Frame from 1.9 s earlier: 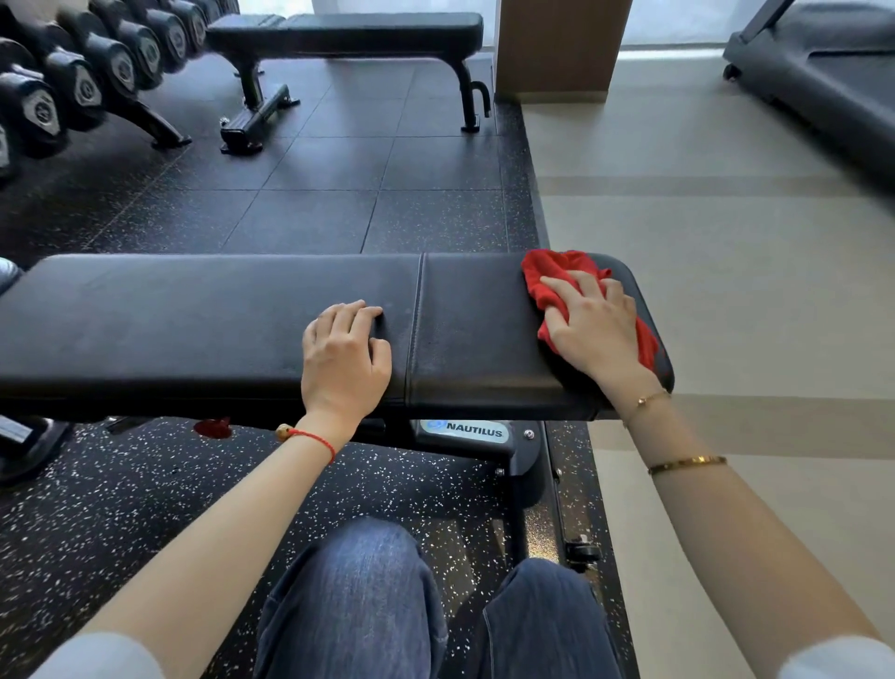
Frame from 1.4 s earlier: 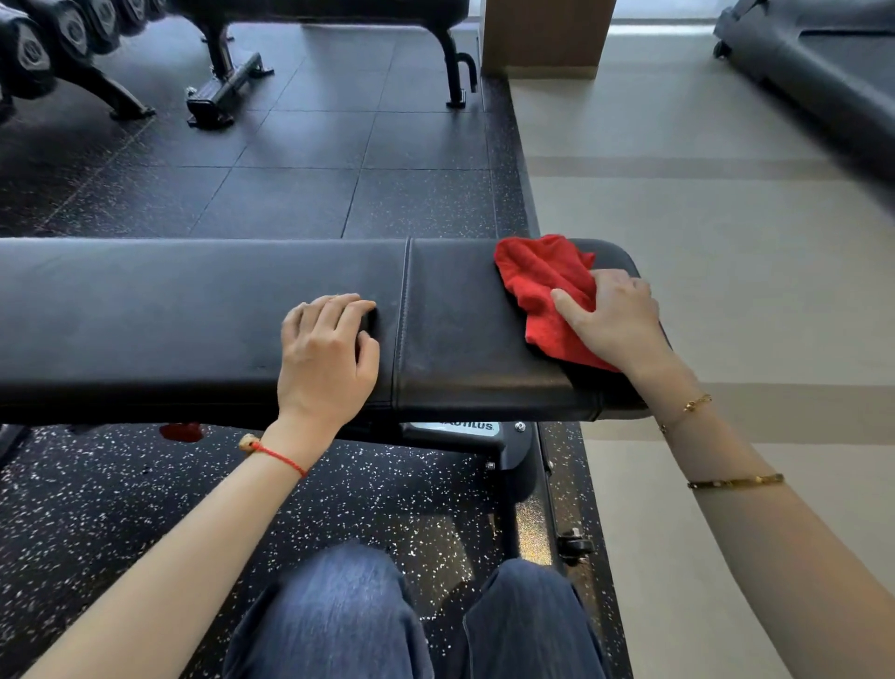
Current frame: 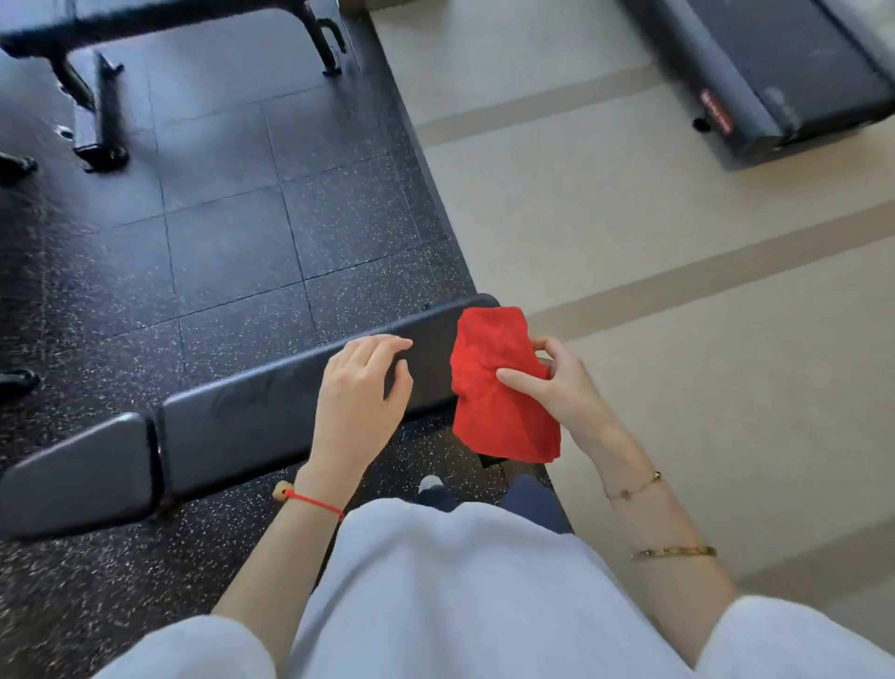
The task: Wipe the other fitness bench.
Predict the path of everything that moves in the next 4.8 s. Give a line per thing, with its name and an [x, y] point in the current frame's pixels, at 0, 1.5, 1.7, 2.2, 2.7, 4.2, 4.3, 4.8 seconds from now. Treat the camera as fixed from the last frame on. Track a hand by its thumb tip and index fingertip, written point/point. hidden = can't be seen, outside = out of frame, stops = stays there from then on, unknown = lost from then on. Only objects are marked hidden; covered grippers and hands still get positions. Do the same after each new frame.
red cleaning cloth: [501, 385] [634, 60] outside outside outside outside outside outside
left hand: [394, 364]/[403, 348] [558, 65]/[555, 58] [505, 2]/outside outside outside outside outside outside
right hand: [496, 372]/[512, 349] [633, 42]/[627, 37] outside outside outside outside outside outside

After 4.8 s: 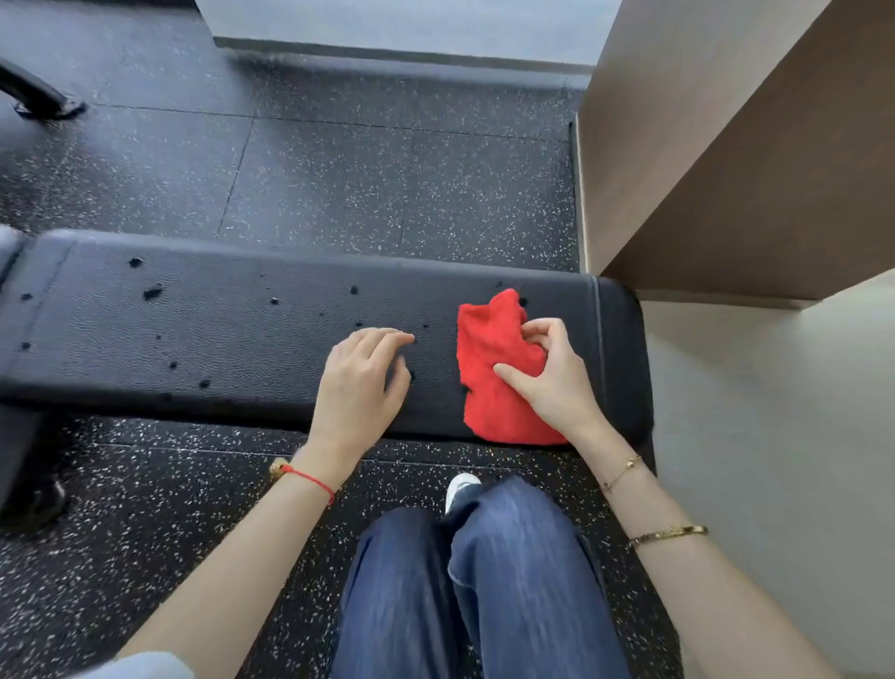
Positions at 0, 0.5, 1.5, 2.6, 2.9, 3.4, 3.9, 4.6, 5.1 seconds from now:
red cleaning cloth: [506, 371] [514, 369] [520, 309] [480, 385] [588, 375] [610, 338] [589, 330] [603, 360] [607, 355]
left hand: [394, 364]/[405, 343] [390, 365]/[397, 348] [382, 365]/[389, 349] stops
right hand: [496, 371]/[522, 337] [479, 389]/[481, 342] [486, 311]/[485, 278] [450, 402]/[444, 360] [550, 372]/[559, 337] [579, 328]/[589, 299] [558, 326]/[562, 293] [570, 354]/[579, 321] [577, 350]/[584, 318]

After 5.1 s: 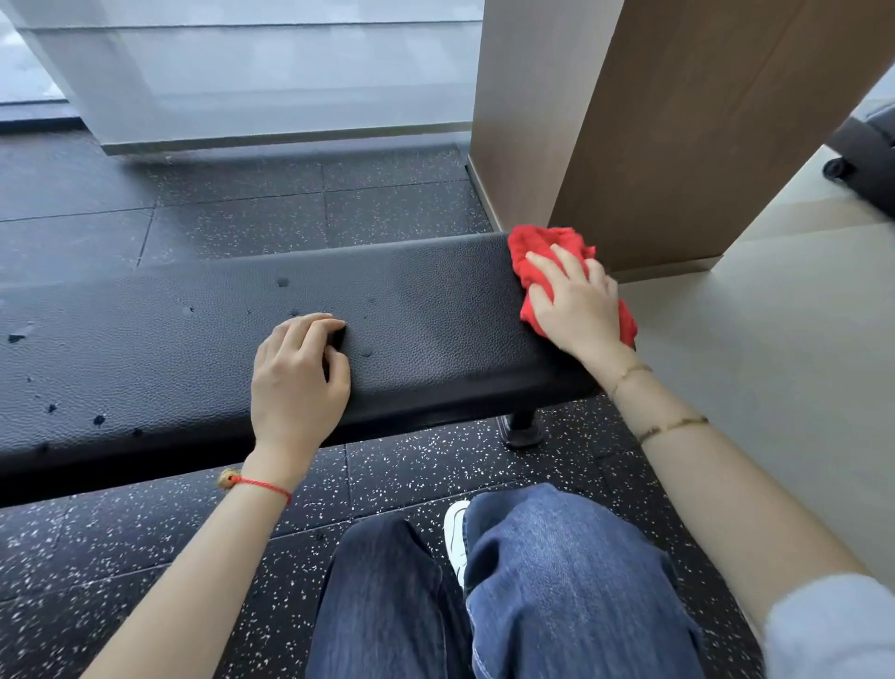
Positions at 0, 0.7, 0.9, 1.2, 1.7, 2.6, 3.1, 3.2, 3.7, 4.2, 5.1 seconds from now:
red cleaning cloth: [566, 286] [522, 267] [436, 303] [468, 288] [435, 304] [337, 331] [352, 321] [395, 325] [372, 370] [413, 320] [513, 332]
left hand: [326, 352]/[335, 331] [327, 352]/[334, 332] [326, 352]/[334, 332] [272, 357]/[276, 336] [252, 365]/[252, 340] [249, 369]/[249, 346] [252, 367]/[252, 341] [254, 368]/[252, 339] [253, 370]/[253, 344] [314, 335]/[310, 311] [335, 336]/[334, 311]
right hand: [536, 288]/[532, 258] [489, 266]/[481, 240] [412, 322]/[394, 291] [440, 299]/[425, 269] [411, 320]/[390, 290] [317, 358]/[288, 330] [332, 346]/[303, 317] [379, 348]/[349, 319] [365, 403]/[325, 373] [386, 347]/[365, 313] [486, 349]/[470, 313]

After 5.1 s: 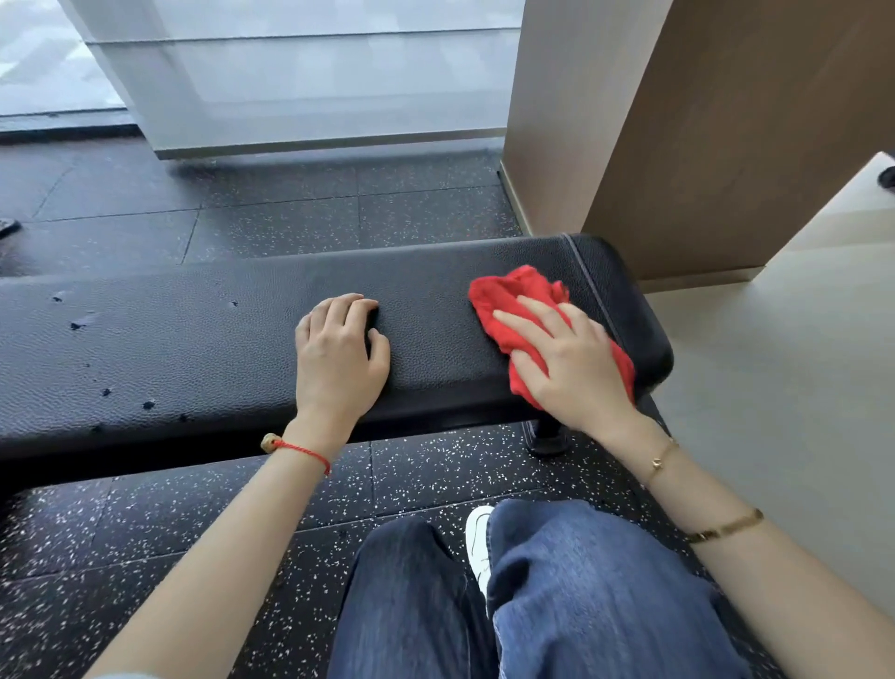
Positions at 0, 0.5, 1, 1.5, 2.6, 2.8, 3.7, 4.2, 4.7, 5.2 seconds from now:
red cleaning cloth: [547, 336] [555, 304] [532, 268] [518, 289] [373, 278] [342, 264] [266, 350] [161, 382] [155, 371] [221, 359]
left hand: [371, 334]/[370, 310] [371, 337]/[370, 311] [373, 336]/[372, 313] [365, 338]/[366, 325] [239, 338]/[240, 315] [239, 335]/[241, 315] [37, 390]/[58, 355] [40, 396]/[58, 359] stops
right hand: [519, 352]/[504, 316] [522, 320]/[510, 288] [497, 270]/[490, 244] [485, 293]/[474, 265] [354, 299]/[334, 271] [309, 283]/[294, 253] [243, 373]/[226, 337] [127, 411]/[115, 371] [115, 399]/[109, 359] [183, 380]/[180, 340]

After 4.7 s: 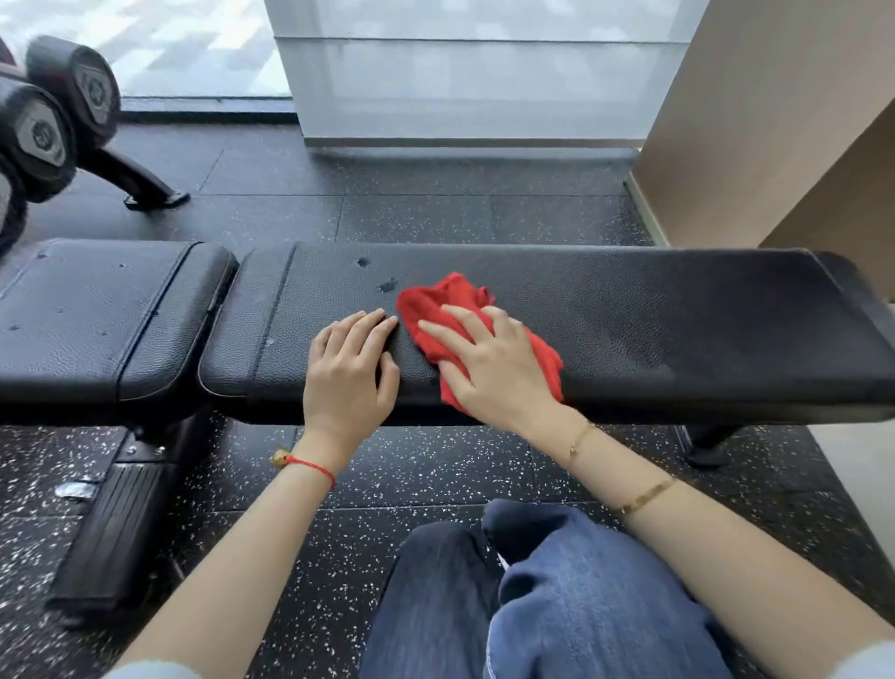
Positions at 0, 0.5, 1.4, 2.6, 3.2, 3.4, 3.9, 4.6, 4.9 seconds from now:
red cleaning cloth: [475, 340] [531, 336] [574, 314] [460, 270] [508, 333] [480, 324] [534, 293] [551, 278] [547, 327]
left hand: [381, 352]/[384, 321] [382, 353]/[385, 321] [391, 347]/[390, 327] [353, 348]/[354, 324] [349, 353]/[352, 331] [350, 354]/[352, 332] [355, 350]/[355, 327] [428, 323]/[427, 300] [426, 325]/[427, 300]
right hand: [446, 361]/[431, 326] [498, 351]/[487, 315] [543, 318]/[532, 286] [436, 280]/[419, 253] [477, 345]/[467, 310] [442, 340]/[434, 302] [495, 295]/[492, 264] [514, 284]/[509, 254] [519, 344]/[503, 308]

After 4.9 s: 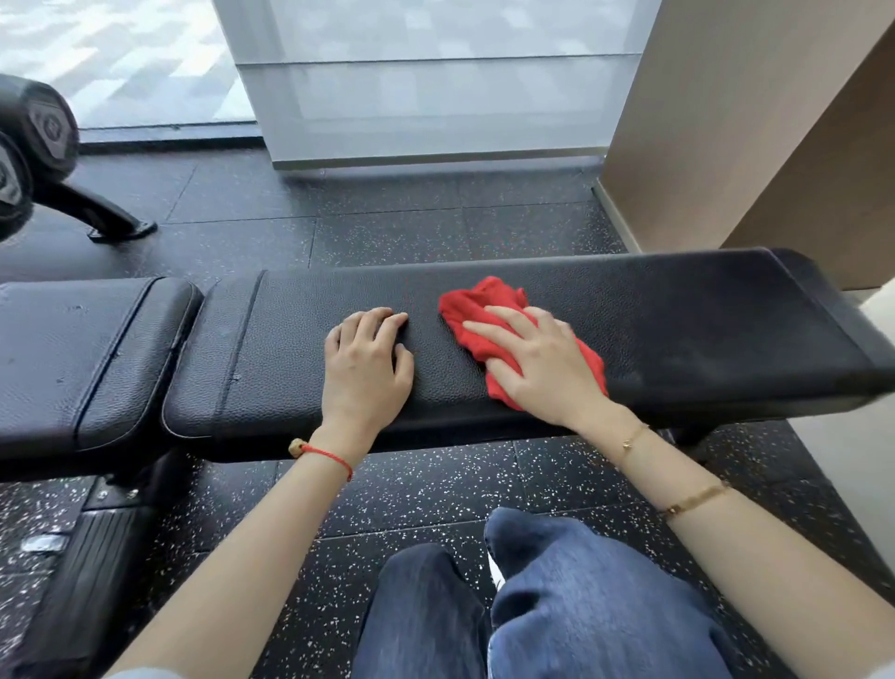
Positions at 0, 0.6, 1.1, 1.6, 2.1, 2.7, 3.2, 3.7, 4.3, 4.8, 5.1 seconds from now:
red cleaning cloth: [517, 342] [524, 351] [509, 301] [583, 294] [621, 331] [660, 343] [645, 358] [612, 313] [645, 308] [797, 323] [741, 351]
left hand: [397, 348]/[397, 322] [398, 348]/[397, 320] [398, 348]/[397, 322] [401, 349]/[396, 321] [432, 345]/[429, 335] [510, 358]/[502, 335] [512, 358]/[504, 336] [511, 357]/[510, 333] [512, 356]/[509, 331] [578, 329]/[578, 306] [637, 334]/[631, 314]
right hand: [491, 361]/[473, 325] [499, 371]/[479, 336] [478, 315]/[467, 283] [546, 299]/[538, 271] [591, 334]/[584, 301] [629, 346]/[620, 313] [617, 367]/[600, 332] [585, 324]/[567, 292] [616, 321]/[598, 290] [762, 321]/[754, 293] [718, 364]/[695, 329]

